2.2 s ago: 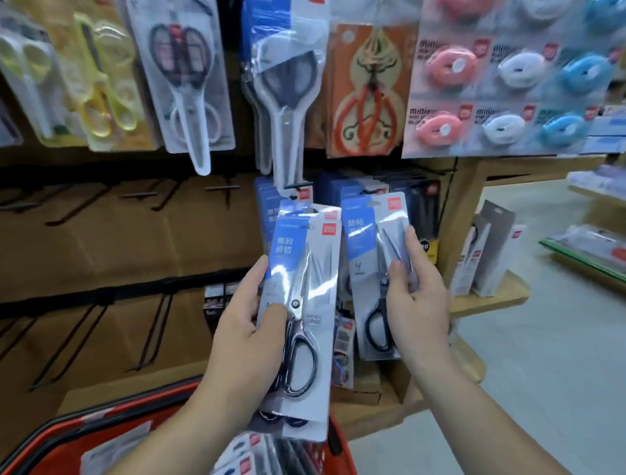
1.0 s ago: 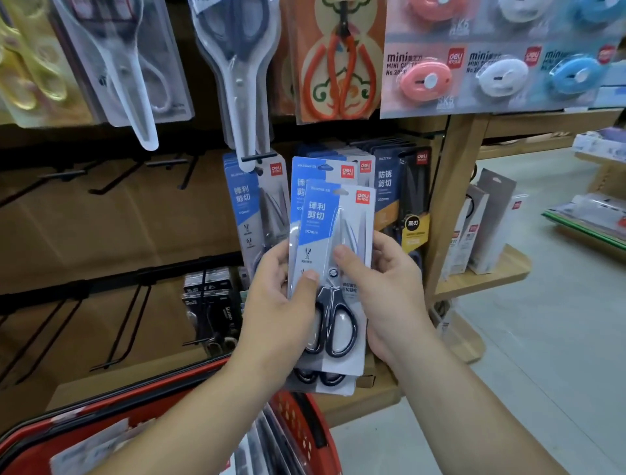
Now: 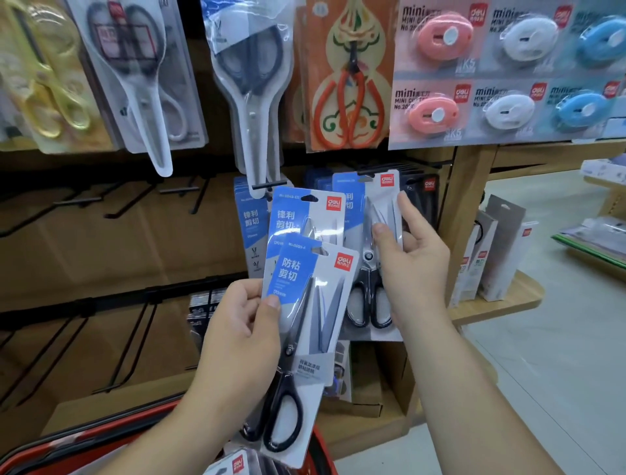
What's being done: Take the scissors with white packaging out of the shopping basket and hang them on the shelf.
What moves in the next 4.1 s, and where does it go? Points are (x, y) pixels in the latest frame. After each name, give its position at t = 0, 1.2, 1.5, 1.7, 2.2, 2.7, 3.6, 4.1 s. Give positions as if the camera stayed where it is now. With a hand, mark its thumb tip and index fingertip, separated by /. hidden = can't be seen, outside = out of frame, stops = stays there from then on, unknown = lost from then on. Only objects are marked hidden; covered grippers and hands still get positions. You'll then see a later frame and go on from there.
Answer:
black scissors on blue-white card: (305, 218) (366, 230) (375, 260) (374, 258) (370, 257) (383, 275) hidden hidden
black-bladed scissors on blue-white card: (298, 348) (321, 313) (299, 305) (296, 307) (316, 287) (353, 256) (346, 240) (355, 248)
left hand: (272, 292)/(284, 290) (292, 268)/(304, 262) (269, 269)/(278, 270) (270, 270)/(278, 272) (291, 257)/(301, 253) (334, 231)/(336, 230) (286, 276)/(289, 262) (283, 287)/(286, 267)
right hand: (375, 227)/(397, 192) (363, 232)/(359, 237) (394, 221)/(383, 218) (391, 220)/(378, 215) (377, 217)/(382, 214) (368, 237)/(384, 220) (337, 278)/(355, 230) (320, 282)/(363, 256)

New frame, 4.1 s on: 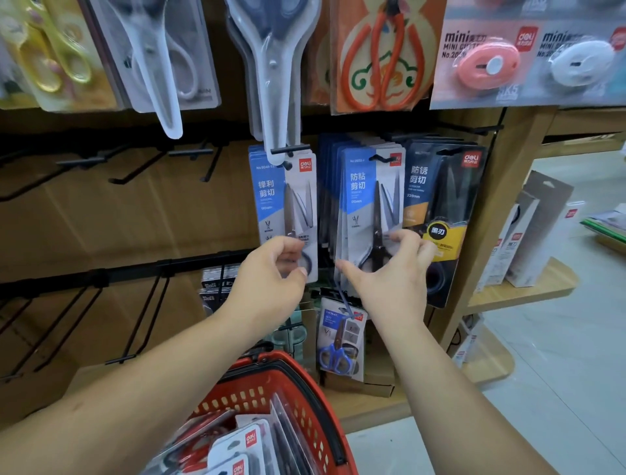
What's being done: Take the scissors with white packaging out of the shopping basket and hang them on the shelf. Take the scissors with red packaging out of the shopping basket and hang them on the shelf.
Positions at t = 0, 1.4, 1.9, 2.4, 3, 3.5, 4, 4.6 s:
bunch of red-handled scissors packs: hidden hidden (97, 466) (97, 466) (102, 449) (129, 441) outside (197, 415)
left hand: (300, 265)/(304, 244) (324, 300)/(317, 267) outside outside (94, 467)/(82, 420) (112, 455)/(113, 454) outside (126, 464)/(132, 449)
right hand: (339, 261)/(387, 235) (356, 275)/(368, 256) outside/(199, 466) (184, 470)/(204, 436) (175, 453)/(181, 433) (168, 444)/(168, 444) outside (198, 420)/(191, 395)

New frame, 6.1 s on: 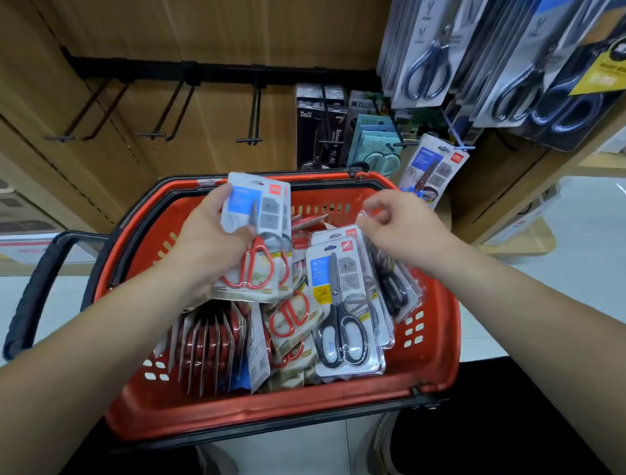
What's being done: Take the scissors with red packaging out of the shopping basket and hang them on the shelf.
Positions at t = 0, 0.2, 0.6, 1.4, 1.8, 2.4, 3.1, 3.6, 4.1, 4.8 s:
bunch of red-handled scissors packs: (256, 238) (257, 254) (279, 240) (278, 235) (297, 226) (271, 223) stops
black scissors pack with yellow label: (340, 309) (340, 309) (340, 309) (354, 282) (436, 229) (479, 216) (478, 198) (412, 195) (338, 234) (334, 212)
black scissors pack with green sticker: hidden hidden hidden hidden hidden (391, 265) (363, 272) (300, 226) (266, 254) (258, 235)
black scissors pack with yellow label: hidden hidden hidden hidden (356, 276) (371, 275) (336, 268) (242, 199) (213, 208) hidden
left hand: (257, 227)/(235, 188) (265, 242)/(234, 203) (278, 231)/(274, 200) (289, 268)/(287, 243) (312, 270)/(310, 255) (385, 246)/(356, 235) (358, 260)/(331, 222) (257, 233)/(262, 166) (247, 254)/(245, 181) (249, 224)/(238, 158)
right hand: (350, 228)/(360, 223) (335, 278)/(355, 257) (326, 239)/(348, 227) (357, 246)/(360, 221) (432, 198)/(431, 173) (458, 187)/(459, 150) (444, 174)/(468, 118) (404, 163)/(406, 110) (342, 197)/(339, 155) (345, 179)/(368, 117)

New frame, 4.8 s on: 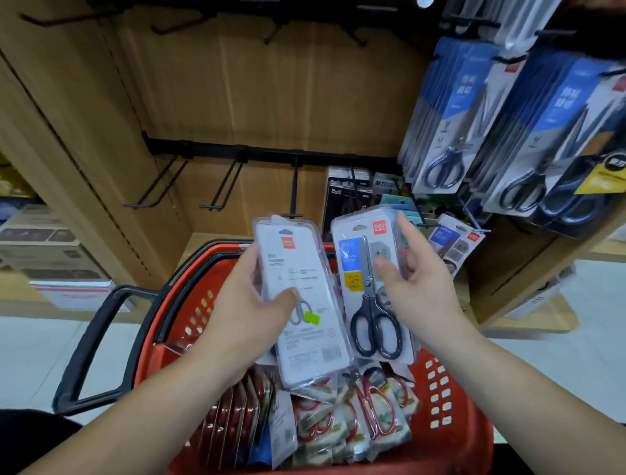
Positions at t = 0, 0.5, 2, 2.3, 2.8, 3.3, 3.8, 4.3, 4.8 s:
black scissors pack with yellow label: (372, 289) (412, 191) (384, 225) (431, 157) (414, 125) (406, 110) (410, 92) (410, 92) hidden
black scissors pack with yellow label: hidden hidden (335, 200) (340, 186) (356, 177) (353, 178) (359, 187) (430, 132) (417, 122)
black scissors pack with green sticker: (301, 304) (312, 218) (305, 265) (297, 247) (304, 244) (306, 248) (321, 246) (330, 190) (337, 188)
left hand: (294, 293)/(292, 238) (301, 198)/(276, 91) (323, 192)/(299, 121) (307, 173)/(280, 96) (319, 169)/(279, 86) (315, 170)/(283, 92) (340, 198)/(296, 100) (328, 194)/(299, 94) (330, 195)/(295, 87)
right hand: (378, 257)/(400, 207) (423, 159)/(475, 87) (403, 185)/(411, 157) (462, 118)/(497, 72) (441, 94)/(479, 35) (438, 91)/(457, 59) (358, 191)/(359, 170) (421, 127)/(486, 83) (420, 111)/(460, 86)

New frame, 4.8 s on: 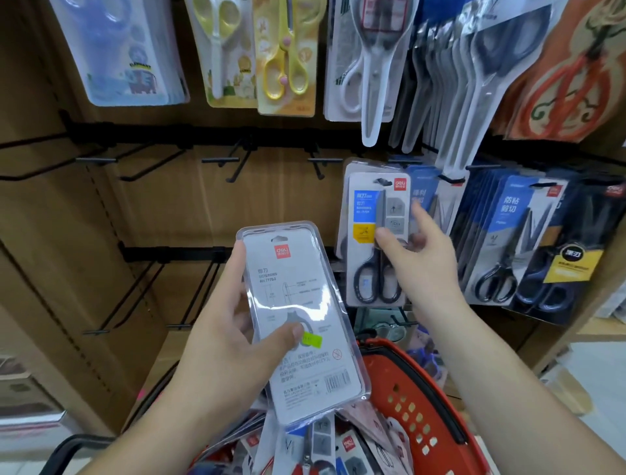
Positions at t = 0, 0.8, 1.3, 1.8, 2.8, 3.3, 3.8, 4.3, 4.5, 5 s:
black scissors pack with green sticker: (303, 323) (363, 304) (321, 349) (350, 335) (387, 237) (381, 244) hidden hidden hidden hidden
black scissors pack with yellow label: hidden (270, 316) (294, 316) (295, 327) (315, 308) (318, 309) (372, 249) (373, 243) (365, 230) (369, 235)
left hand: (298, 329)/(254, 232) (253, 298)/(255, 265) (305, 331)/(292, 302) (297, 329)/(301, 291) (303, 290)/(304, 234) (308, 286)/(307, 231) (364, 237)/(353, 183) (365, 236)/(342, 189) (352, 230)/(337, 180) (304, 401)/(301, 353)
right hand: (379, 227)/(413, 201) (375, 290)/(384, 289) (319, 319)/(312, 294) (344, 303)/(380, 252) (380, 219)/(426, 170) (374, 223)/(410, 182) (411, 209)/(418, 188) (400, 217)/(415, 190) (397, 226)/(408, 204) (354, 359)/(356, 337)

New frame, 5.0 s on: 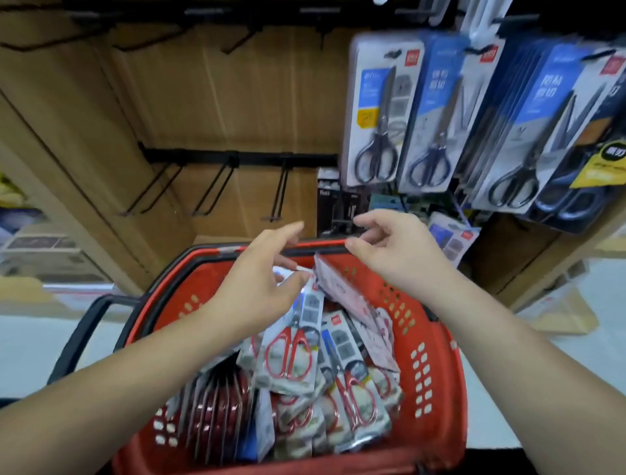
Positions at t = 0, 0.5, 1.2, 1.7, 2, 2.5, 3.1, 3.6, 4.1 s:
bunch of red-handled scissors packs: (291, 338) (282, 328) (272, 358) (272, 358) (272, 358) (272, 358) (272, 358) (295, 329) (295, 321)
black scissors pack with yellow label: (344, 292) (333, 284) (296, 295) (286, 306) (290, 311) (293, 289) (304, 292) (370, 279) (375, 278)
red-handled scissors pack: (377, 345) (377, 345) (377, 345) (353, 319) (366, 317) (358, 283) (331, 359) stops
left hand: (298, 277)/(297, 238) (292, 334)/(285, 290) (274, 269)/(298, 292) (267, 318)/(277, 300) (270, 324)/(284, 312) (280, 308)/(288, 288) (293, 306)/(303, 296) (310, 360)/(288, 305) (285, 349)/(274, 319)
right hand: (346, 246)/(352, 229) (319, 313)/(333, 281) (335, 308)/(312, 296) (346, 347)/(376, 350) (392, 321)/(387, 327) (384, 297)/(382, 291) (344, 292)/(348, 277) (379, 283)/(368, 243) (385, 272)/(375, 234)

